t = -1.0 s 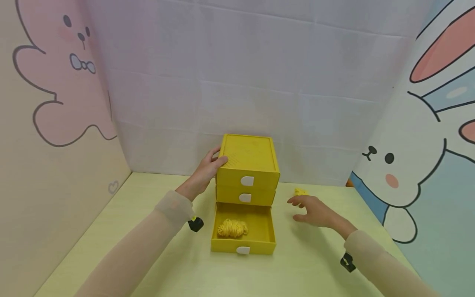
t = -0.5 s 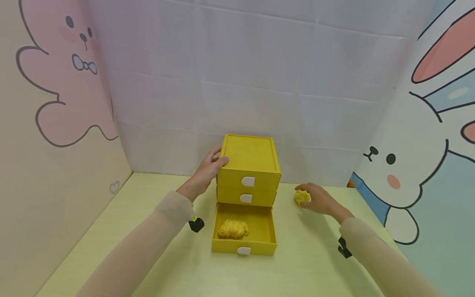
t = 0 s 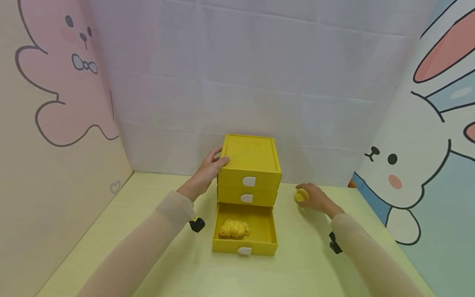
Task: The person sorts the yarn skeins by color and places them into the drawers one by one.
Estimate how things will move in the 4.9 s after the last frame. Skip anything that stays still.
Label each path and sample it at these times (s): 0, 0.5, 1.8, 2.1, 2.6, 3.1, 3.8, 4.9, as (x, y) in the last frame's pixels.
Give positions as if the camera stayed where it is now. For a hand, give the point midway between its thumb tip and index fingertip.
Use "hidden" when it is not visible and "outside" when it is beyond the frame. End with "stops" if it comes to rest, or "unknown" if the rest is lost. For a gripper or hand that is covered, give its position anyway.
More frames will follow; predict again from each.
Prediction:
small yellow yarn skein: (301, 196) (299, 202) (270, 219) (260, 223) (252, 227) stops
right hand: (297, 196) (296, 202) (263, 220) (254, 224) (248, 228) (245, 227) (262, 220) (277, 253)

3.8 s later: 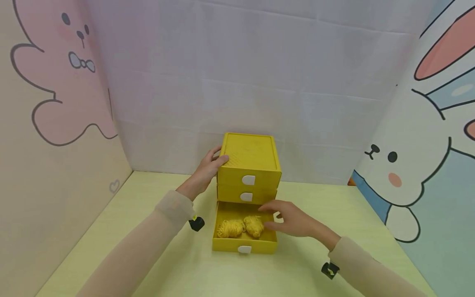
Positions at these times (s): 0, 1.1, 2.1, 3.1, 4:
yellow drawer with white handle: (245, 231) (245, 231) (245, 230) (244, 218) (245, 209)
right hand: (261, 218) (277, 252) (242, 251) (240, 232) (241, 215)

